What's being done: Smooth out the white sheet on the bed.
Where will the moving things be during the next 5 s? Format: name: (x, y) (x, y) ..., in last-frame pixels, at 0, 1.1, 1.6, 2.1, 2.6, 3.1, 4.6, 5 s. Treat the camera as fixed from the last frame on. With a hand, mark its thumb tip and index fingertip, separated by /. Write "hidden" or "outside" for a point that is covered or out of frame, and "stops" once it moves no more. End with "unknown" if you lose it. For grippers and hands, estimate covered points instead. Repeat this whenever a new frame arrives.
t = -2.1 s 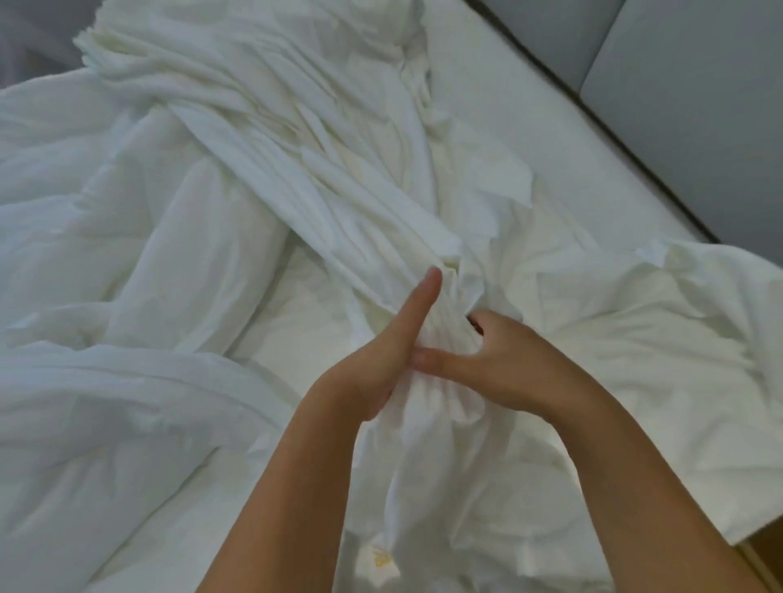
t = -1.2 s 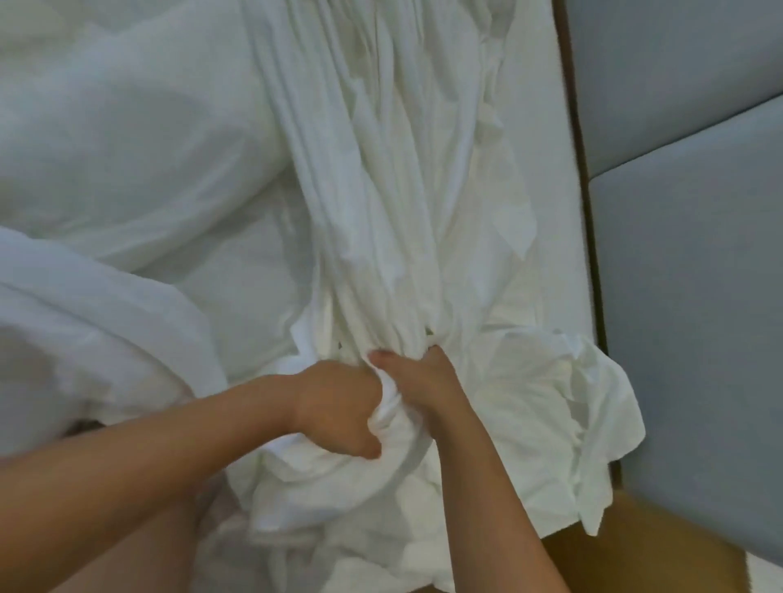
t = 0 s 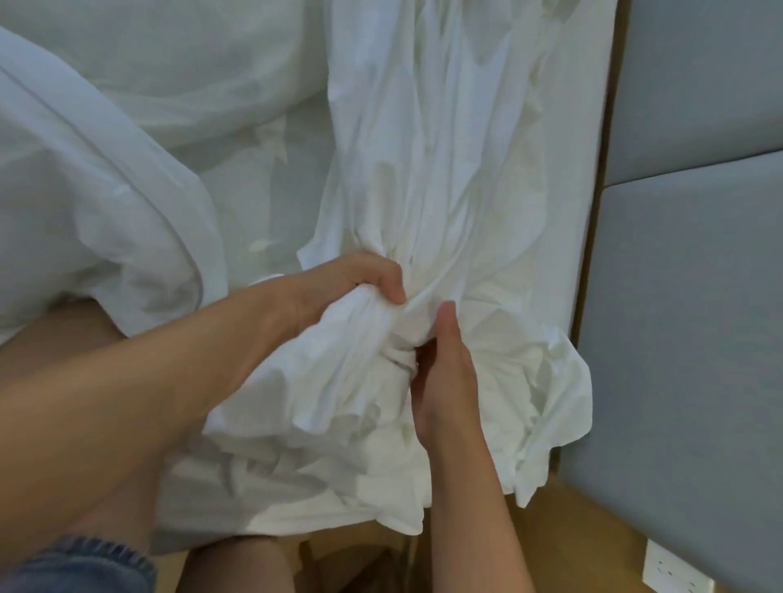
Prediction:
white sheet: (410, 251) (411, 272) (400, 265) (422, 271) (423, 273) (418, 262) (430, 259) (419, 262)
left hand: (408, 313)/(422, 323) (423, 337)/(442, 320) (387, 345)/(410, 326) (412, 345)/(424, 344) (430, 368)/(447, 353) (378, 350)/(397, 344) (449, 352)/(455, 329) (407, 320)/(428, 316)
right hand: (441, 292)/(406, 301) (437, 288)/(424, 308) (426, 302)/(410, 301) (469, 285)/(450, 292) (445, 264)/(436, 296) (380, 326)/(365, 347) (458, 261)/(420, 242) (418, 293)/(402, 293)

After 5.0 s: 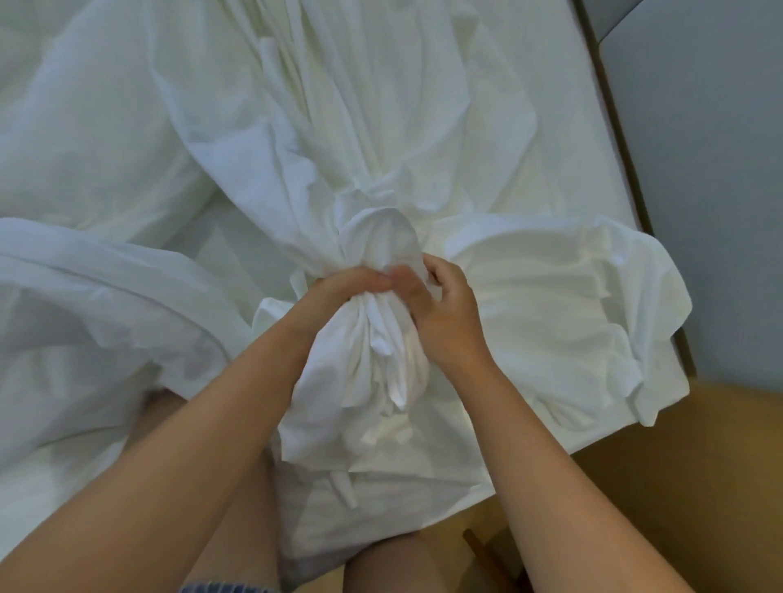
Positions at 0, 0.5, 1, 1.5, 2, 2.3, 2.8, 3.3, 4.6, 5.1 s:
white sheet: (379, 226) (392, 221) (419, 215) (409, 204) (390, 204) (394, 194) (398, 189) (400, 170) (429, 180) (454, 180)
left hand: (396, 286)/(415, 272) (416, 328)/(430, 320) (441, 300)/(456, 283) (423, 328)/(427, 311) (392, 286)/(391, 290) (412, 337)/(430, 319) (393, 310)/(409, 294) (434, 330)/(438, 307) (435, 288)/(445, 286) (425, 326)/(452, 308)
right hand: (386, 255)/(388, 264) (378, 271)/(407, 289) (455, 283)/(457, 254) (420, 257)/(408, 281) (395, 293)/(408, 335) (407, 235)/(408, 277) (422, 293)/(427, 322) (391, 220)/(398, 240) (448, 293)/(442, 315) (482, 208)/(527, 208)

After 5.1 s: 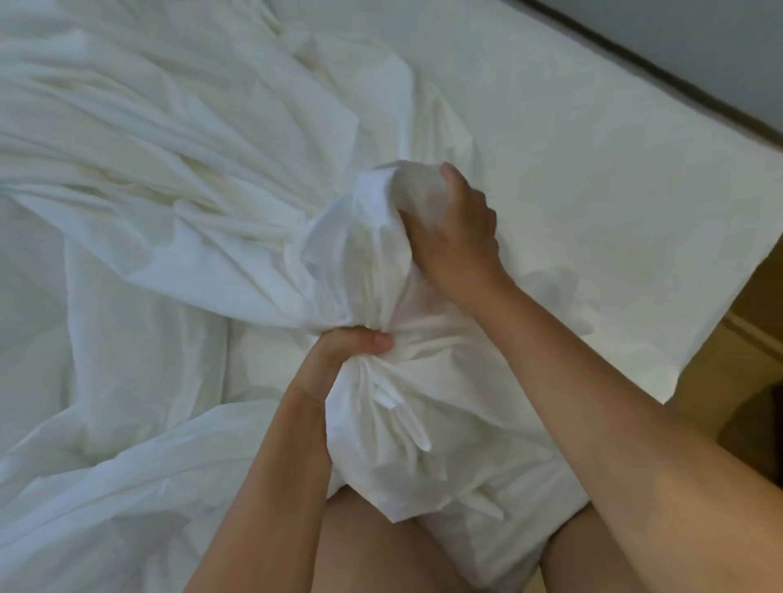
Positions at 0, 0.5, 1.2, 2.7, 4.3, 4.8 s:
white sheet: (336, 214) (349, 218) (356, 221) (375, 236) (381, 252) (354, 256)
left hand: (389, 360)/(410, 323) (414, 315)/(431, 290) (409, 345)/(420, 319) (429, 337)/(437, 320) (409, 384)/(422, 346) (345, 337)/(352, 332)
right hand: (388, 209)/(440, 167) (487, 279)/(481, 301) (411, 325)/(433, 327) (414, 338)/(403, 266) (494, 306)/(504, 324) (596, 280)/(608, 276)

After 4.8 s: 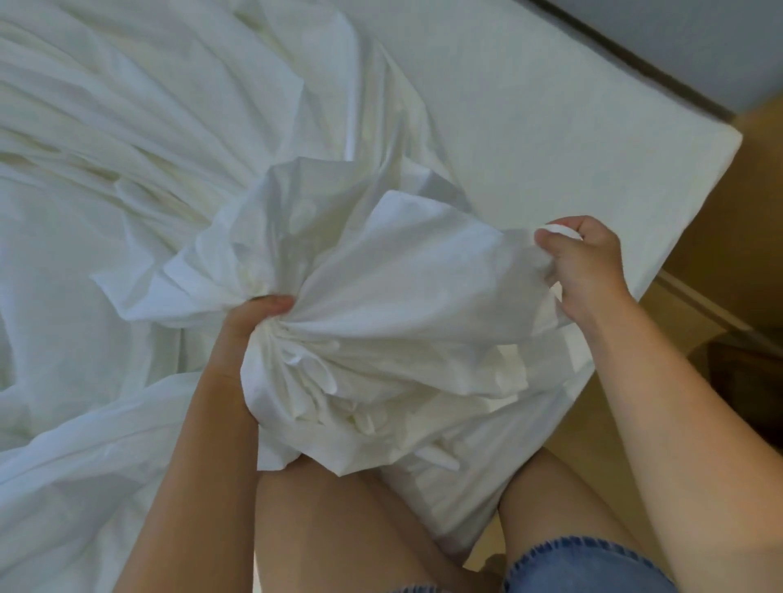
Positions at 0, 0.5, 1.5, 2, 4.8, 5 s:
white sheet: (300, 214) (303, 220) (287, 193) (300, 203) (321, 221) (312, 250)
left hand: (294, 295)/(305, 295) (303, 301)/(313, 302) (331, 312)/(360, 296) (342, 290)/(371, 256) (385, 320)/(343, 295) (336, 373)/(324, 368)
right hand: (536, 234)/(545, 228) (523, 237)/(540, 220) (295, 230)/(296, 249) (375, 253)/(421, 237) (314, 300)/(321, 295) (315, 323)/(310, 308)

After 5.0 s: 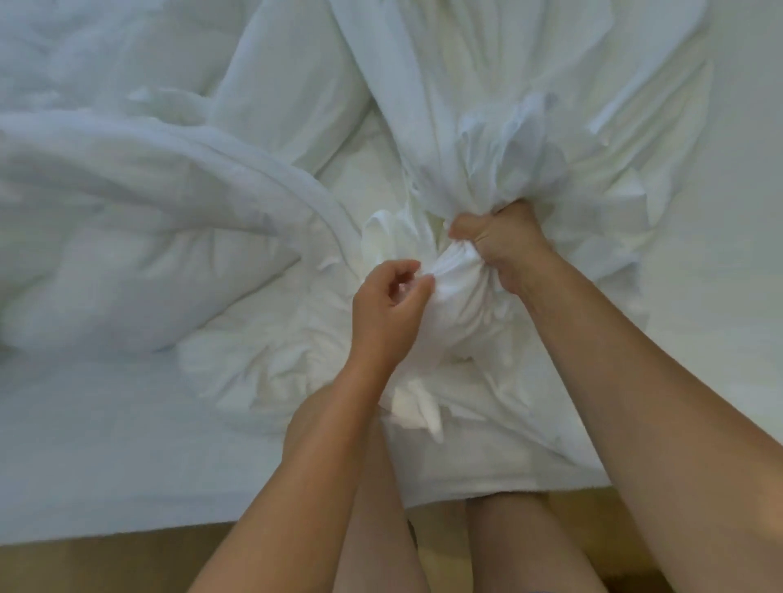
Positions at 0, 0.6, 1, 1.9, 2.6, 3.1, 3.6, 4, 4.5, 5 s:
white sheet: (502, 165) (448, 230) (434, 245) (498, 178) (509, 151) (701, 64) (684, 30) (672, 64) (677, 62) (573, 71)
white quilted duvet: (171, 183) (171, 183) (212, 327) (180, 215) (186, 170) (352, 69) outside outside outside (309, 10)
left hand: (429, 277)/(423, 267) (391, 414)/(390, 341) (339, 390)/(318, 356) (434, 306)/(426, 220) (442, 219)/(426, 240) (694, 139)/(653, 162) (722, 110)/(665, 145) (666, 115)/(658, 125) (632, 115)/(667, 120) (488, 113)/(449, 107)
right hand: (444, 228)/(450, 214) (427, 267)/(439, 247) (426, 260)/(447, 248) (454, 268)/(456, 257) (459, 228)/(476, 217) (700, 162)/(713, 133) (583, 180)/(591, 166) (693, 166)/(690, 170) (655, 129)/(630, 147) (638, 168)/(653, 181)

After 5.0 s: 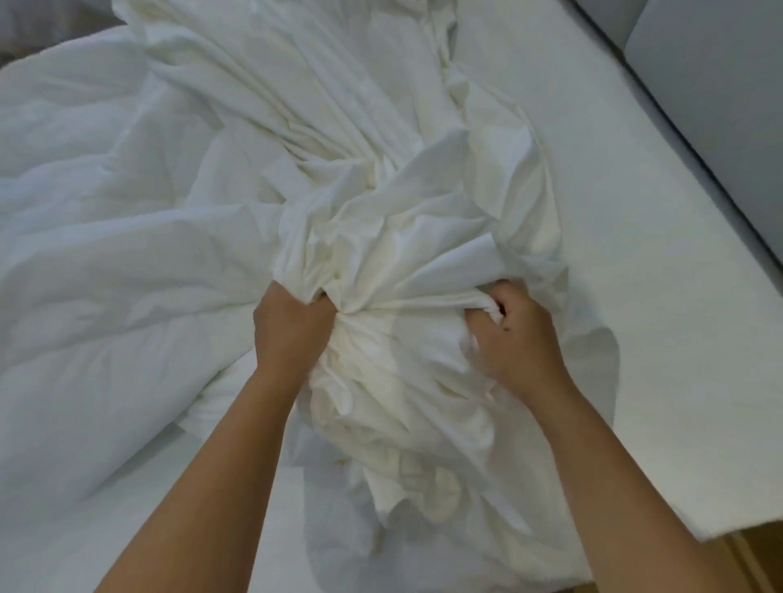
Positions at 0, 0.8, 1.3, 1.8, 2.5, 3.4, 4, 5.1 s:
white sheet: (398, 238) (402, 258) (411, 254) (441, 262) (427, 247) (394, 254) (400, 276) (775, 249)
white quilted duvet: (128, 275) (174, 277) (174, 277) (174, 277) (174, 277) (174, 277) (61, 365) outside
left hand: (338, 277)/(316, 266) (414, 322)/(407, 342) (390, 329)/(382, 325) (432, 196)/(418, 225) (422, 241)/(391, 260) (367, 304)/(262, 275) (405, 338)/(393, 314) outside/(743, 284)
right hand: (469, 303)/(474, 319) (464, 319)/(488, 276) (484, 346)/(508, 354) (474, 310)/(473, 325) (477, 250)/(461, 266) (401, 293)/(403, 298) (417, 330)/(419, 316) outside

